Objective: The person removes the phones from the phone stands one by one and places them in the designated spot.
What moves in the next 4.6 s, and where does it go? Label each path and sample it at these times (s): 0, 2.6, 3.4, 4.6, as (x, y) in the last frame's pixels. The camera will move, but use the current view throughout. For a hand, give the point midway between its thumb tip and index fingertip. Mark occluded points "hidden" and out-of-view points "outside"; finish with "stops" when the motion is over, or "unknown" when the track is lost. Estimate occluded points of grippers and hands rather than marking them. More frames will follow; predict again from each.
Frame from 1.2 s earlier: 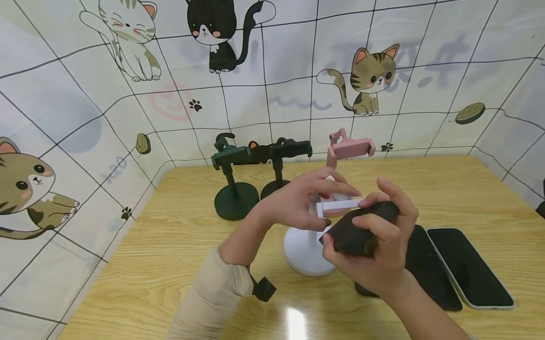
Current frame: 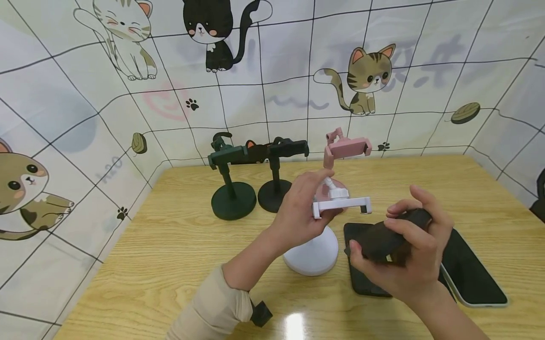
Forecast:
black smartphone: (388, 236) hidden (514, 269) (508, 268)
white phone stand: (321, 229) (403, 183) (400, 178) (399, 178)
left hand: (341, 193) (436, 152) (426, 139) (429, 139)

